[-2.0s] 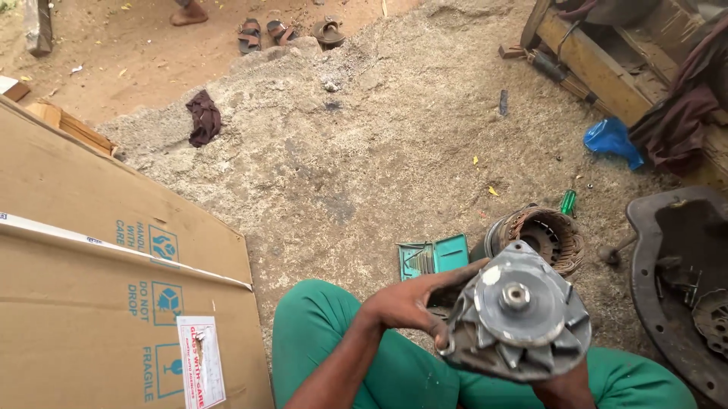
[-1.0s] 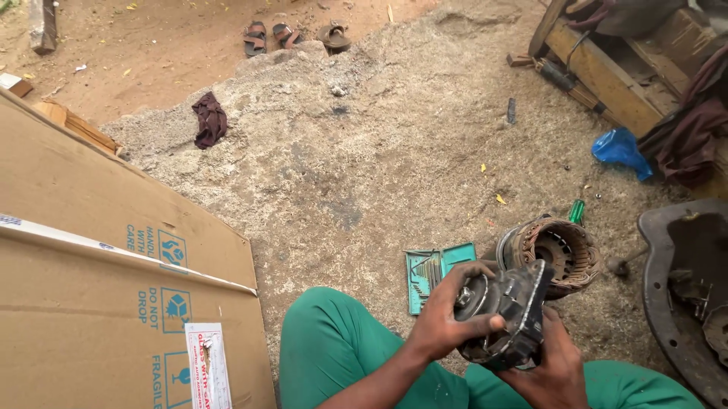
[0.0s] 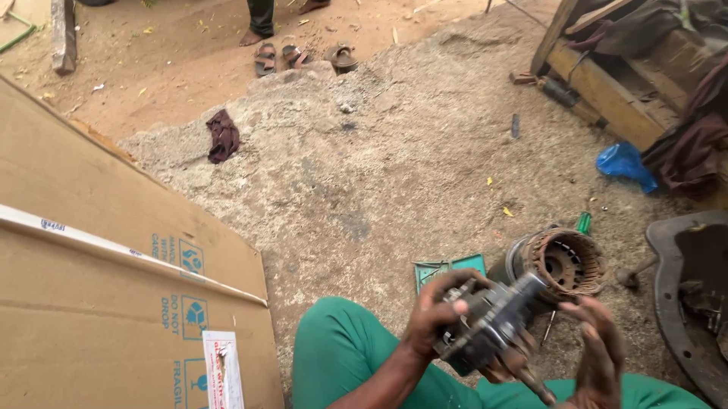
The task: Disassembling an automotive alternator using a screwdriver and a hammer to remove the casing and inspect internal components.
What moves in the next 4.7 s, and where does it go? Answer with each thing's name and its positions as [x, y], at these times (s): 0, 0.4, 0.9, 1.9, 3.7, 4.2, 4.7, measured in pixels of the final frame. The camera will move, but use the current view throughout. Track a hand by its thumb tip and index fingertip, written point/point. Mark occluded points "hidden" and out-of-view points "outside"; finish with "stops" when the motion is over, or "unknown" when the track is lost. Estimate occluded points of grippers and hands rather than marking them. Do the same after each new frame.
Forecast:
alternator front housing with pulley, fan and rotor: [489, 326] [499, 336] [481, 339] [488, 335] [493, 307] [492, 319] [481, 323]
left hand: [456, 305]/[478, 279] [481, 331]/[499, 294] [467, 317]/[477, 278] [487, 333]/[488, 285] [485, 311]/[477, 266] [489, 321]/[484, 273] [487, 328]/[488, 285]
right hand: [547, 396]/[574, 324] [558, 336]/[544, 285] [496, 333]/[489, 305] [531, 336]/[527, 292] [545, 329]/[536, 317] unknown

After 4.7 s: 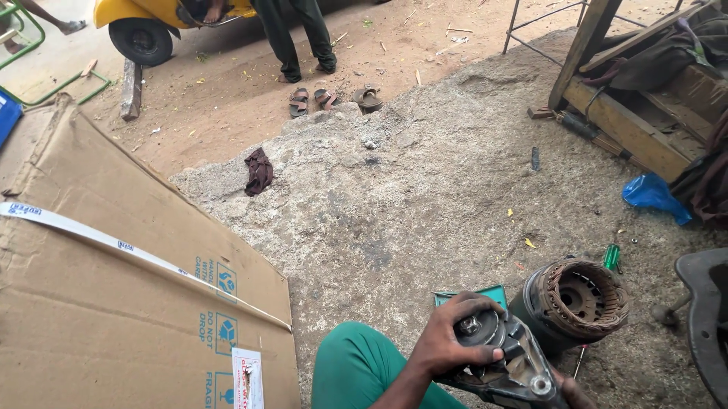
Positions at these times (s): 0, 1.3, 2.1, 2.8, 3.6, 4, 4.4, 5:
left hand: [497, 358]/[499, 314] [501, 354]/[498, 316] [499, 353]/[497, 316] [499, 352]/[495, 316] [501, 350]/[495, 316] [502, 350]/[501, 313] [506, 346]/[496, 312] [506, 335]/[490, 312]
right hand: [562, 376]/[528, 353] [527, 367]/[509, 339] [545, 352]/[507, 346] [544, 343]/[505, 353] [541, 339]/[513, 340] [540, 340]/[517, 334] [538, 334]/[516, 330] [532, 334]/[512, 337]

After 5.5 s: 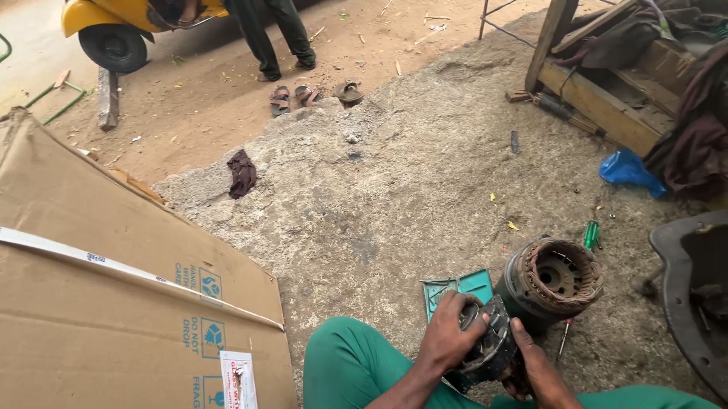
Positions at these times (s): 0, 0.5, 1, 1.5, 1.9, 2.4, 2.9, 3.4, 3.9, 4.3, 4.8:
alternator front housing with pulley, fan and rotor: [481, 344] [487, 339] [490, 342] [501, 348] stops
left hand: [485, 320]/[474, 308] [485, 320]/[479, 304] [489, 329]/[484, 307] [500, 360]/[501, 320] [497, 358]/[498, 321] [498, 354]/[498, 317] stops
right hand: [518, 321]/[497, 358] [526, 326]/[503, 365] [533, 330]/[503, 347] [557, 338]/[520, 329] [551, 335]/[521, 336] [550, 335]/[520, 333] [548, 332]/[524, 330] stops

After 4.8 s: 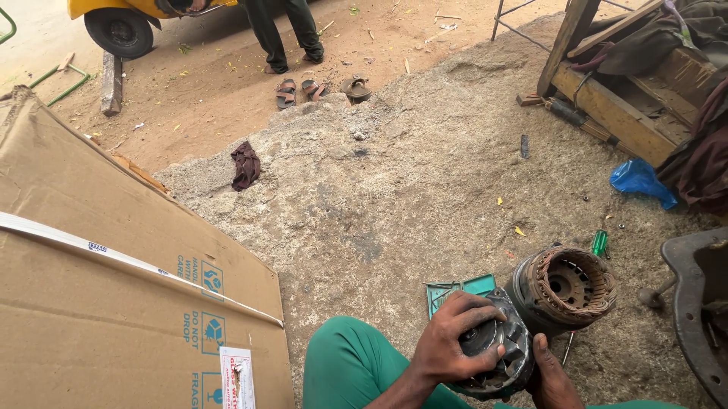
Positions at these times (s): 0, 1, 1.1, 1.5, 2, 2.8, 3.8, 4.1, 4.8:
right hand: [544, 329]/[517, 330] [544, 331]/[517, 332] [544, 331]/[516, 332] [544, 330]/[516, 332] [544, 330]/[514, 335] [543, 329]/[511, 336] [542, 328]/[515, 330] [538, 329]/[506, 340] [537, 330]/[504, 343]

